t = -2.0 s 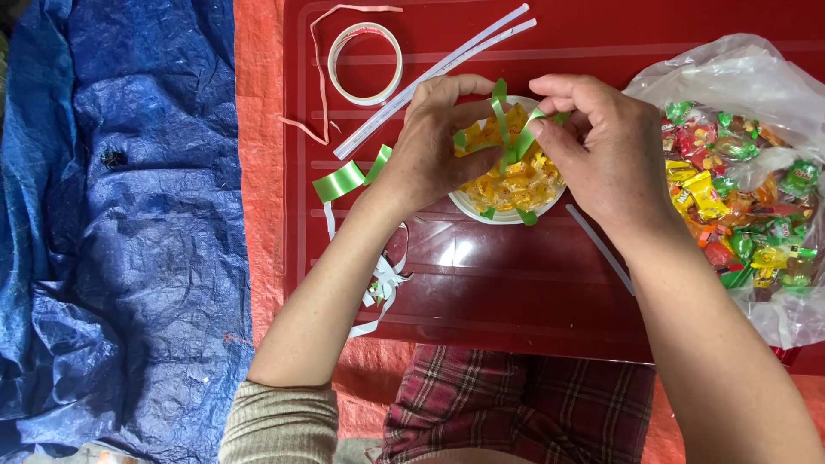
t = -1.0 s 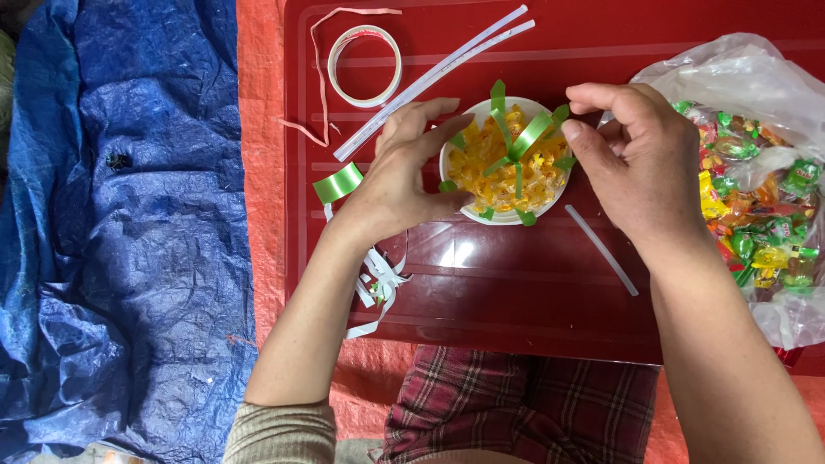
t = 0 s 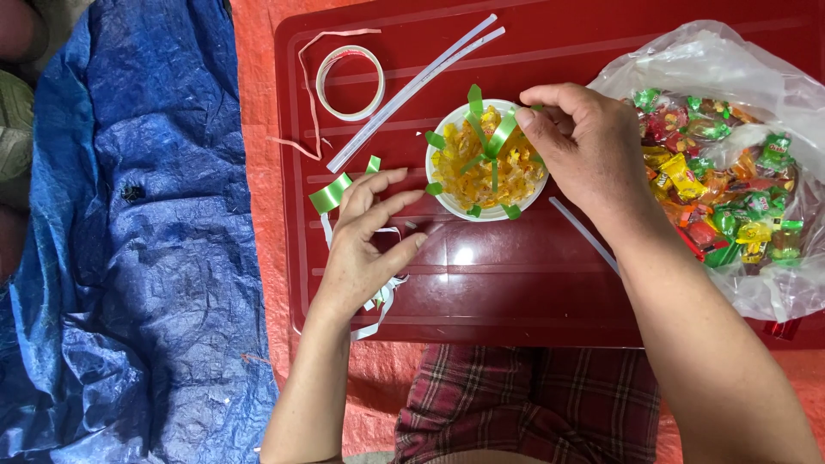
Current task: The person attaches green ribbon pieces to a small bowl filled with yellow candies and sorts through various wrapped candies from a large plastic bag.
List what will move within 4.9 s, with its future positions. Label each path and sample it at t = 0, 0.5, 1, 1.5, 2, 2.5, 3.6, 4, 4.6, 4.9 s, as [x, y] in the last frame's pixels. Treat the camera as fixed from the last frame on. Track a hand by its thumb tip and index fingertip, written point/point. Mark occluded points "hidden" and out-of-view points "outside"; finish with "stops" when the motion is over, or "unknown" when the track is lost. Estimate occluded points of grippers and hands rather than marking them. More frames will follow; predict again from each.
left hand: [426, 235]/[423, 196] [445, 187]/[450, 160] [443, 165]/[446, 145] [483, 106]/[503, 51] [507, 113]/[529, 49] [505, 123]/[539, 59] [492, 116]/[516, 60] [439, 50]/[436, 50] [342, 296]/[332, 252] [463, 333]/[469, 300]
right hand: [520, 113]/[520, 96] [550, 153]/[549, 134] [567, 183]/[567, 164] [517, 123]/[529, 81] [516, 117]/[524, 78] [527, 118]/[531, 79] [532, 116]/[538, 89] [551, 121]/[553, 93] [597, 259]/[607, 244] [597, 245]/[604, 235]

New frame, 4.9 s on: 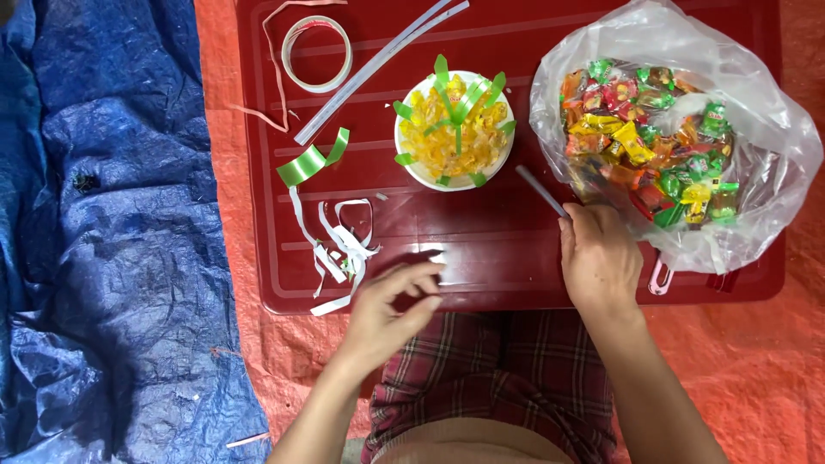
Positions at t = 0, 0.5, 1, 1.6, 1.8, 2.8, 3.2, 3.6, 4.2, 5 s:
white bowl of yellow candies with green ribbons: [454, 130] [454, 130] [454, 130] [454, 130] [454, 130] [454, 130] [463, 122] [463, 125] [459, 111] [468, 71]
short translucent glue stick: [545, 193] [510, 249] [500, 256] [534, 199] [538, 196] [578, 217] stops
left hand: [437, 301]/[443, 268] [507, 259]/[513, 240] [503, 257]/[505, 245] [535, 231]/[522, 218] [540, 223]/[536, 225] [429, 226]/[402, 194] [431, 220]/[403, 188] [430, 219]/[404, 186] [422, 200]/[395, 169] [419, 193]/[391, 166]
right hand: [564, 216]/[569, 207] [517, 283]/[512, 267] [538, 279]/[538, 265] [582, 271]/[583, 256] [571, 265]/[572, 249] [527, 154]/[537, 135] [525, 149]/[537, 129] [526, 149]/[539, 128] [520, 132]/[533, 111] [528, 134]/[537, 114]

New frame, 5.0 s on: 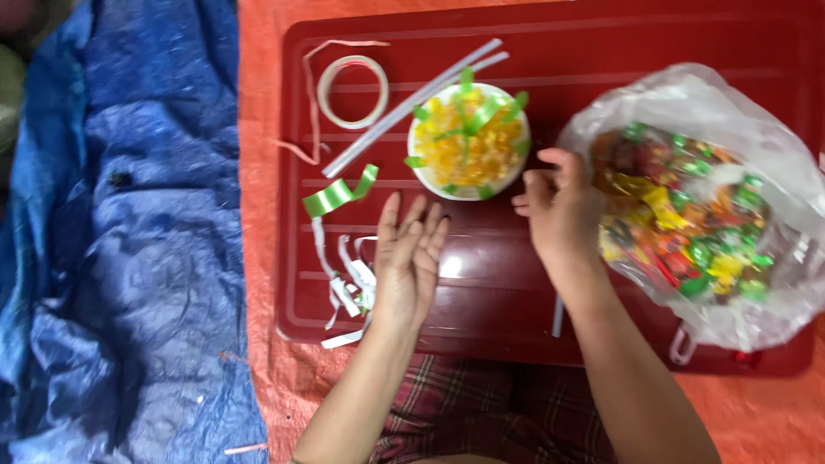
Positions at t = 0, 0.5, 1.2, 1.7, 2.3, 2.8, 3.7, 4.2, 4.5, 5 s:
clear plastic bag of wrapped candies: [696, 206] [696, 206] [688, 165] [697, 158] [703, 156] [696, 163] [706, 163] [724, 161] [735, 149] [767, 147]
orange wrapped candy: hidden hidden hidden hidden hidden hidden hidden [754, 161] [730, 160] [661, 165]
left hand: [419, 226]/[395, 196] [476, 264]/[456, 219] [710, 150]/[716, 127] [709, 123]/[728, 117] [723, 124]/[745, 109] [707, 126]/[724, 129] [710, 147]/[717, 149] [737, 179]/[753, 155] [714, 165]/[724, 168] [654, 167]/[656, 146]
right hand: [532, 175]/[542, 157] [713, 278]/[725, 264] [781, 169]/[783, 143] [752, 143]/[761, 126] [745, 147]/[766, 138] [798, 156]/[783, 141] [780, 160]/[788, 143] [764, 159]/[783, 136] [771, 164]/[782, 141] [762, 207]/[774, 180]

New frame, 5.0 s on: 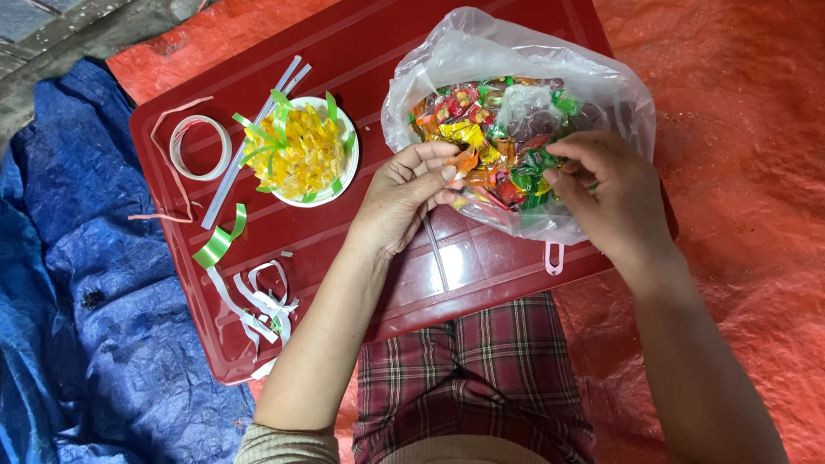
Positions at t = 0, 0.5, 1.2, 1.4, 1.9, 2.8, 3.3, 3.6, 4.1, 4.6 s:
clear plastic bag of wrapped candies: [518, 126] [518, 126] [518, 126] [522, 130] [516, 134] [505, 146] [496, 150] [489, 161] stops
orange wrapped candy: [463, 164] [424, 215] [436, 211] [448, 207] hidden hidden [432, 254] [434, 260] [435, 262] [424, 302]
left hand: [453, 170]/[455, 148] [418, 224]/[420, 201] [465, 206]/[459, 205] [468, 208]/[478, 194] [462, 224]/[467, 200] [441, 229]/[445, 218] [456, 245]/[459, 214] [447, 250]/[449, 225] [442, 271]/[439, 247] [442, 273]/[438, 263]
right hand: [554, 172]/[551, 146] [492, 184]/[481, 173] [542, 133]/[553, 134] [554, 140]/[552, 141] [546, 121]/[565, 128] [477, 261]/[496, 267] [483, 253]/[486, 242] [488, 203]/[482, 191] [479, 175]/[476, 171] [481, 177]/[468, 162]

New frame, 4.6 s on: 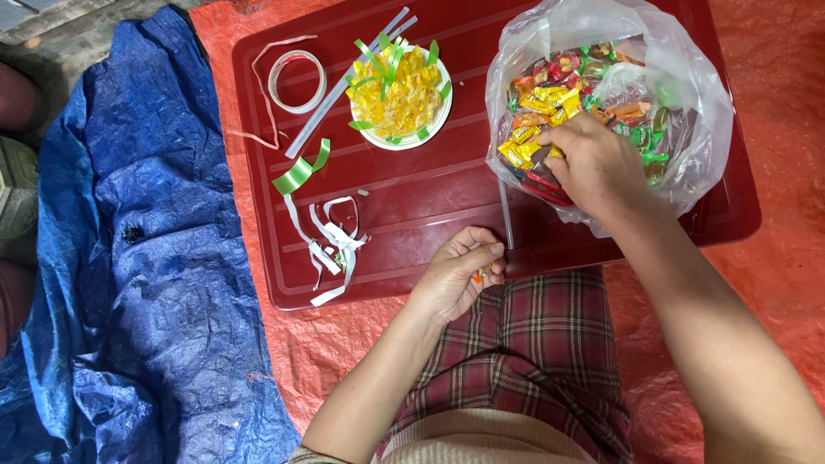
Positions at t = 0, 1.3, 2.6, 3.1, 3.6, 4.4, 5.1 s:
orange wrapped candy: [478, 276] [475, 273] [490, 242] [479, 230] hidden hidden hidden
yellow wrapped candy: hidden [535, 158] [506, 218] [488, 210] [550, 122] [537, 166] [536, 194]
yellow wrapped candy: hidden hidden [548, 122] [548, 124] [599, 177] [599, 193] [565, 202]
left hand: [501, 250]/[498, 239] [492, 245]/[490, 235] [493, 210]/[502, 200] [480, 198]/[493, 184] [560, 160]/[581, 116] [537, 181]/[540, 165] [560, 202]/[565, 181]
right hand: [553, 163]/[544, 146] [542, 162]/[533, 149] [567, 137]/[563, 120] [560, 125]/[565, 111] [602, 191]/[608, 175] [596, 207]/[602, 190] [568, 212]/[566, 208]

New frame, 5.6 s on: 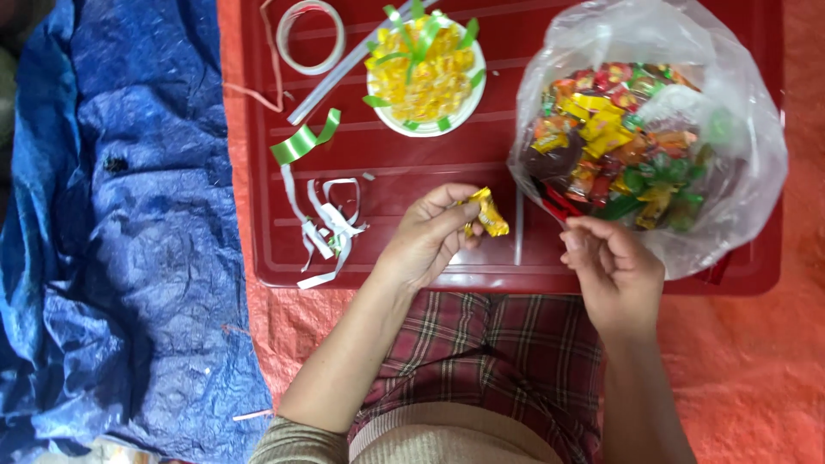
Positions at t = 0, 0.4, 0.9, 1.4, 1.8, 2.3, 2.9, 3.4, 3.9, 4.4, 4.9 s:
white bowl of yellow candies with green ribbons: [425, 75] [425, 75] [425, 75] [445, 81] [447, 82] [453, 90] [456, 109] [460, 102] [460, 89] [446, 92] [446, 92]
yellow wrapped candy: [473, 222] [426, 250] [424, 265] [425, 265] [426, 265] [428, 264] [435, 263] [435, 267] [438, 269] [441, 271] hidden
yellow wrapped candy: [490, 213] [437, 243] [435, 254] [438, 259] [437, 259] [440, 257] [447, 257] [448, 261] [450, 264] [453, 264] [462, 317]
left hand: [478, 209]/[483, 194] [426, 236]/[429, 224] [424, 250]/[433, 233] [428, 254]/[437, 237] [428, 254]/[436, 238] [432, 251]/[440, 237] [437, 251]/[446, 236] [439, 255]/[447, 240] [441, 256]/[450, 242] [443, 257]/[450, 243] [455, 308]/[460, 300]
right hand: [570, 237]/[570, 223] [514, 242]/[530, 226] [502, 118]/[513, 101] [499, 111]/[515, 99] [498, 111]/[514, 97] [503, 119]/[519, 103] [508, 137]/[523, 121] [514, 126]/[524, 112] [512, 114]/[525, 102] [528, 107]/[529, 102] [354, 154]/[361, 159]

